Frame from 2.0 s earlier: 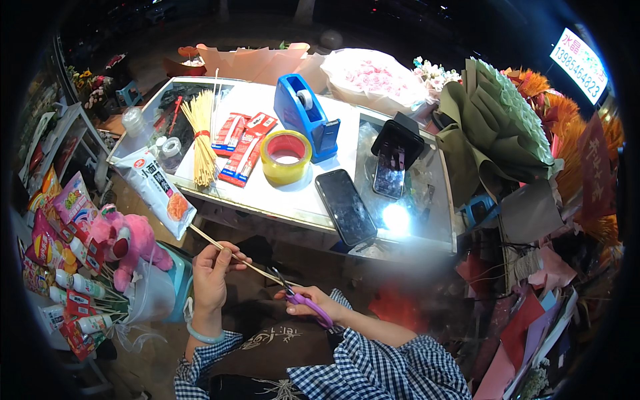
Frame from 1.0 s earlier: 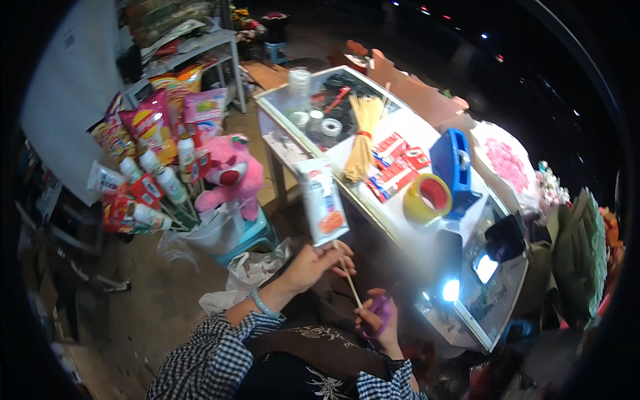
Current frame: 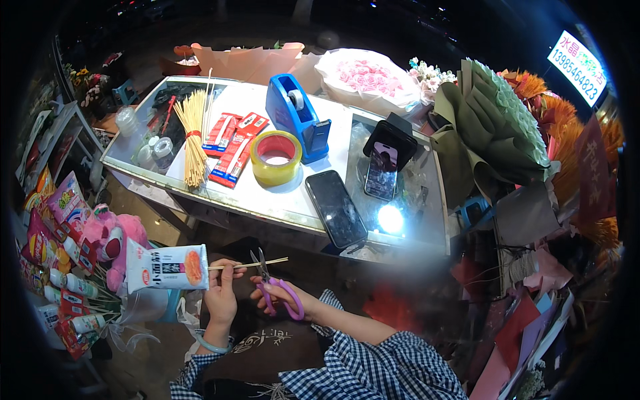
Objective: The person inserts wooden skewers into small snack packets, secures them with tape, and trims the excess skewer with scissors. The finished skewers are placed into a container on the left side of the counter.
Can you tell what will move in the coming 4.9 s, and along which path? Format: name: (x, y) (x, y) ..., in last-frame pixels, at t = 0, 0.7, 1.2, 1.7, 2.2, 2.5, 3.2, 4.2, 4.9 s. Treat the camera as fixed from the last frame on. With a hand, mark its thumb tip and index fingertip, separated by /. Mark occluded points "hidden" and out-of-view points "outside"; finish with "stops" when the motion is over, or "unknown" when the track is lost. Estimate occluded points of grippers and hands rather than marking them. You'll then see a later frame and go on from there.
white snack packet on wooden skewers: (167, 268) (187, 263) (213, 256) (294, 264) (292, 250) (291, 242) (285, 245) (280, 244) (270, 255)
purple-handled scissors: (274, 288) (310, 309) (434, 219) (435, 225) stops
left hand: (228, 265)/(232, 263) (243, 277)/(248, 277) (256, 296)/(261, 296) (294, 315)/(298, 320) (283, 299)/(288, 303) (271, 287)/(277, 287) (264, 287)/(263, 290) (261, 282)/(263, 281) (262, 282)/(273, 279)
right hand: (264, 288)/(253, 280) (302, 324)/(297, 311) (433, 230)/(444, 223) (308, 271)/(300, 235) (293, 250)/(291, 234) (297, 235)/(292, 226) (299, 229)/(284, 230) (298, 226)/(280, 240) (282, 239)/(268, 242)

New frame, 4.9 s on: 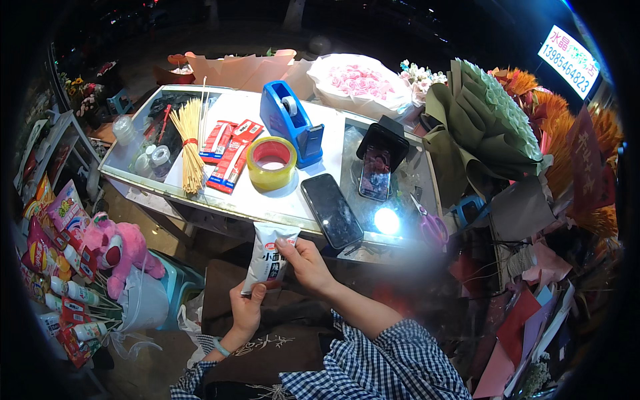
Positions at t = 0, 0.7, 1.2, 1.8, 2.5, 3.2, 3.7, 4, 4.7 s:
left hand: (262, 285)/(272, 281) (257, 283)/(270, 283) (262, 283)/(272, 286) (270, 289)/(272, 284) (263, 284)/(268, 297) (262, 284)/(264, 286) (260, 284)/(262, 289) (259, 283)/(261, 290) (256, 280)/(259, 285)

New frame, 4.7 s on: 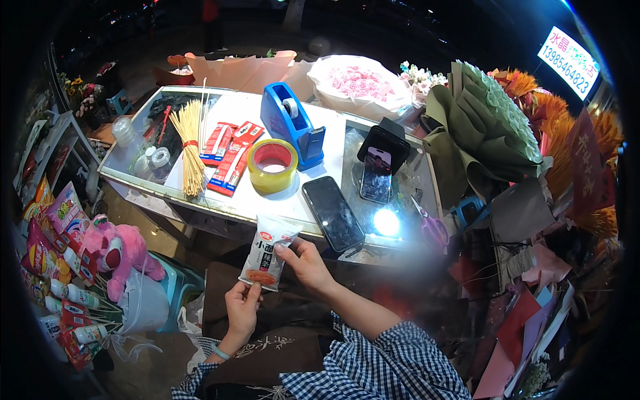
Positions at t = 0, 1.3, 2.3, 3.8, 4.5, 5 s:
white snack packet on wooden skewers: (267, 253) (240, 246) (236, 237) (233, 237) (235, 237) (263, 245)
left hand: (257, 283)/(260, 287) (238, 279)/(245, 287) (236, 271)/(243, 275) (230, 267)/(237, 264) (229, 266)/(236, 274) (245, 268)/(244, 277)
right hand: (276, 247)/(268, 243) (309, 122)/(306, 123) (280, 258)/(280, 257) (247, 277)/(240, 271) (257, 280)/(251, 274) (267, 281)/(257, 269)

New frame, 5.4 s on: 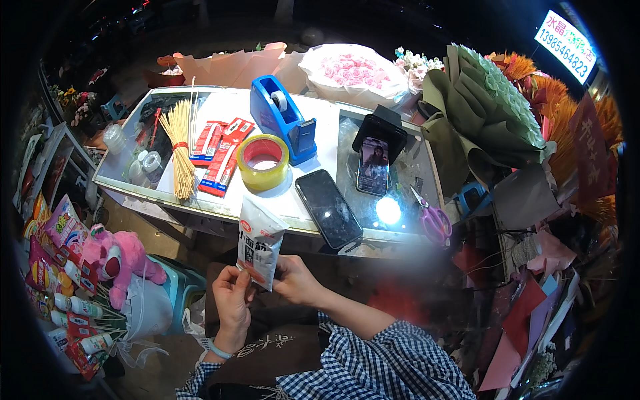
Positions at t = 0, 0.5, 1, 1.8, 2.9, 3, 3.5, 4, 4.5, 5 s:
white snack packet on wooden skewers: (260, 245) (269, 248) (250, 239) (269, 243) (270, 242) (270, 242) (273, 248) (287, 254) (278, 258) (278, 259)
left hand: (244, 271)/(243, 278) (250, 274)/(249, 277) (245, 271)/(247, 266) (256, 277)/(252, 274) (257, 277)/(252, 279) (257, 277)/(253, 279) (252, 276)/(261, 279) (262, 281)/(266, 281) (249, 277)/(264, 288) (251, 281)/(265, 292)
right hand: (260, 280)/(251, 266) (261, 278)/(256, 264) (268, 267)/(256, 257) (259, 262)/(251, 262) (261, 261)/(253, 261) (261, 261)/(253, 261) (271, 250)/(263, 256) (295, 233)/(283, 228) (284, 238)/(272, 233) (289, 229)/(274, 227)

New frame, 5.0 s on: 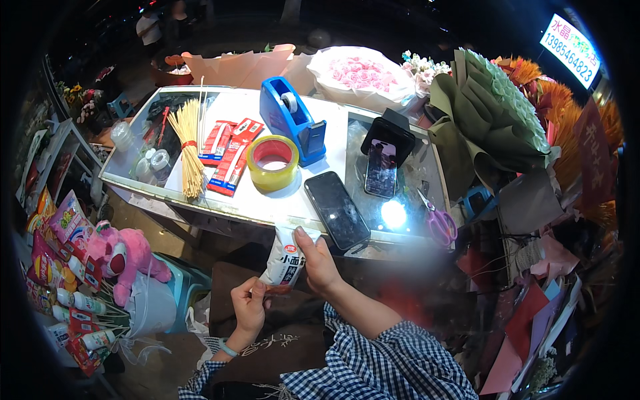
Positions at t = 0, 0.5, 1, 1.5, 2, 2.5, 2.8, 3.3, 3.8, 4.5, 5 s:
white snack packet on wooden skewers: (286, 259) (284, 259) (284, 260) (284, 261) (285, 262) (288, 265) (287, 268) (288, 267) (220, 234) (249, 225) (209, 240)
left hand: (259, 280)/(272, 292) (262, 283)/(274, 287) (274, 289)/(277, 285) (270, 288)/(276, 288) (269, 289)/(277, 291) (270, 289)/(279, 292) (271, 293)/(279, 294) (273, 288)/(280, 292) (209, 257)/(227, 258) (217, 283)/(206, 265) unknown
right hand: (298, 230)/(282, 228) (292, 229)/(279, 227) (292, 232)/(280, 226) (292, 233)/(281, 227) (292, 235)/(281, 237) (293, 236)/(284, 240) (293, 236)/(284, 243) (295, 234)/(285, 239) (256, 291)/(251, 290) (261, 298)/(259, 296) (242, 313)/(241, 309)

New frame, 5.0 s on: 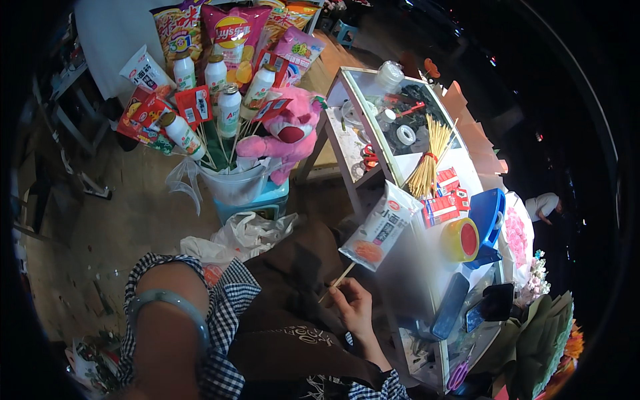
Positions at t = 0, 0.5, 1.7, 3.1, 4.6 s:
white snack packet on wooden skewers: (382, 227) (345, 214) (185, 111) (216, 140) (221, 138)
right hand: (331, 289)/(331, 285) (314, 286)/(312, 282) (292, 287)/(291, 281) (302, 289)/(300, 286) (303, 289)/(301, 286)

